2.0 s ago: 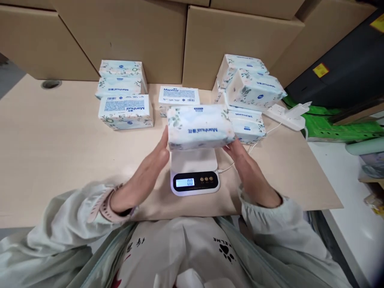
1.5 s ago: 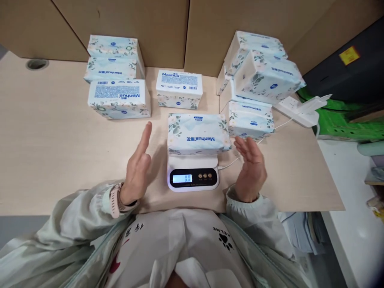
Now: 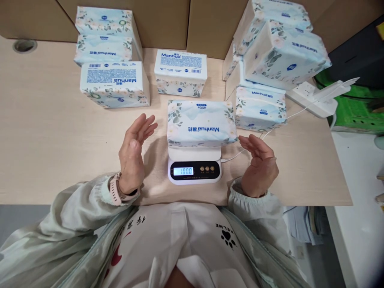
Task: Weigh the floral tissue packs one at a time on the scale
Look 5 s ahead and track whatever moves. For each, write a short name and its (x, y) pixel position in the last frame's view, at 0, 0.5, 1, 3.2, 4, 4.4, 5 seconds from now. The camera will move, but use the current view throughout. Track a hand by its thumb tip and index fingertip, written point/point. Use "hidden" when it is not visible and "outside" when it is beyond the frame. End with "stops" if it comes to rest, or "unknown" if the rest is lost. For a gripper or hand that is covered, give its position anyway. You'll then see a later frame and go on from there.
floral tissue pack: (181, 74) (181, 74) (181, 74) (186, 73) (206, 126) stops
left hand: (136, 141)/(146, 117) (138, 138)/(150, 118) (139, 140)/(155, 121) (148, 74)/(174, 76) (137, 134)/(142, 114) (135, 132)/(150, 127) (134, 130)/(152, 133)
right hand: (272, 155)/(249, 137) (266, 154)/(246, 137) (245, 154)/(239, 126) (229, 97)/(215, 72) (295, 158)/(266, 144) (301, 159)/(266, 147) (279, 151)/(268, 145)

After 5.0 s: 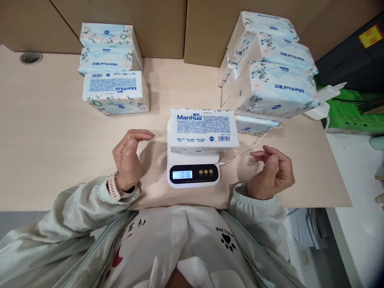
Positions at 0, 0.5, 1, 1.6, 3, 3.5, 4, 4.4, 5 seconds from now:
floral tissue pack: (203, 130) (203, 130) (203, 130) (203, 130) (182, 70) (179, 72) stops
floral tissue pack: (116, 93) (116, 93) (116, 93) (116, 93) (116, 93) (129, 91) (197, 130) stops
left hand: (134, 136)/(152, 138) (133, 136)/(152, 139) (135, 136)/(152, 140) (136, 138)/(152, 141) (47, 64)/(76, 75) (86, 114)/(107, 107) (160, 163)/(162, 136) (145, 152)/(156, 143) (142, 147)/(151, 143)
right hand: (274, 153)/(263, 148) (266, 151)/(261, 147) (263, 150)/(259, 146) (267, 159)/(248, 150) (165, 79)/(168, 82) (160, 95)/(159, 76) (224, 164)/(232, 133) (277, 152)/(252, 145) (286, 153)/(249, 147)

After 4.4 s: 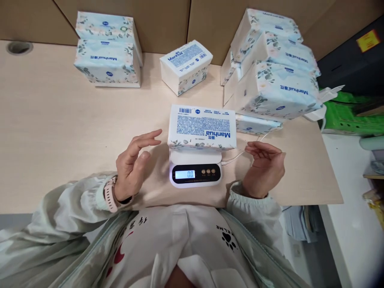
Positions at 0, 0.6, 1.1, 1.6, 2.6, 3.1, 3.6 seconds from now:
right hand: (281, 153)/(256, 146) (289, 154)/(253, 147) (284, 153)/(253, 149) (280, 153)/(253, 149) (273, 152)/(251, 150) (260, 151)/(245, 150) (253, 153)/(238, 147)

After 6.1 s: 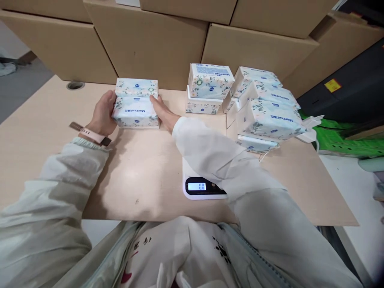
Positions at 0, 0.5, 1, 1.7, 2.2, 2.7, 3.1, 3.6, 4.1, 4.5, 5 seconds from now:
floral tissue pack: (136, 112) (178, 142) (210, 150) stops
left hand: (109, 76)/(124, 92) (109, 120)/(130, 133) unknown
right hand: (145, 85)/(152, 93) (206, 128)/(204, 102) (240, 142)/(230, 130) (262, 149)/(254, 148) (259, 150)/(255, 149) (258, 150)/(253, 147) (258, 151)/(252, 148) (256, 153)/(253, 150) (252, 153)/(249, 151) (254, 154)/(247, 151) (268, 155)/(263, 152)

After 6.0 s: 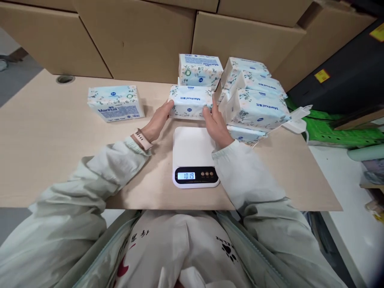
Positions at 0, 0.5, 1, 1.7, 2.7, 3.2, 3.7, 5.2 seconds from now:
floral tissue pack: (116, 103) (116, 103) (128, 86) (197, 140) (131, 101) stops
left hand: (177, 98)/(181, 101) (74, 92)/(82, 93) (96, 116)/(106, 97) (171, 160)/(171, 139) (139, 136)/(146, 143) (135, 134)/(140, 146) (131, 132)/(138, 146) (149, 136)/(162, 138)
right hand: (202, 105)/(205, 96) (162, 113)/(159, 104) unknown

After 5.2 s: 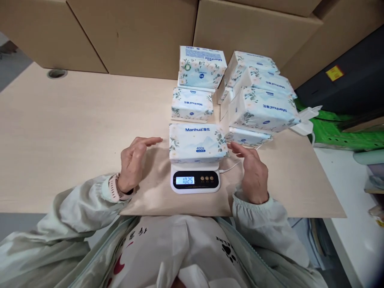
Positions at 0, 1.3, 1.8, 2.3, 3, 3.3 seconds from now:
floral tissue pack: (193, 104) (192, 105) (194, 109) (201, 137) stops
left hand: (144, 142)/(159, 142) (154, 101)/(159, 93) (148, 113)/(170, 111) (149, 145)/(161, 137) (141, 138)/(157, 140) (141, 139)/(158, 141)
right hand: (247, 155)/(231, 144) (199, 94)/(208, 86) (223, 125)/(224, 97) (260, 156)/(252, 141) (282, 158)/(249, 152) (282, 157)/(249, 153)

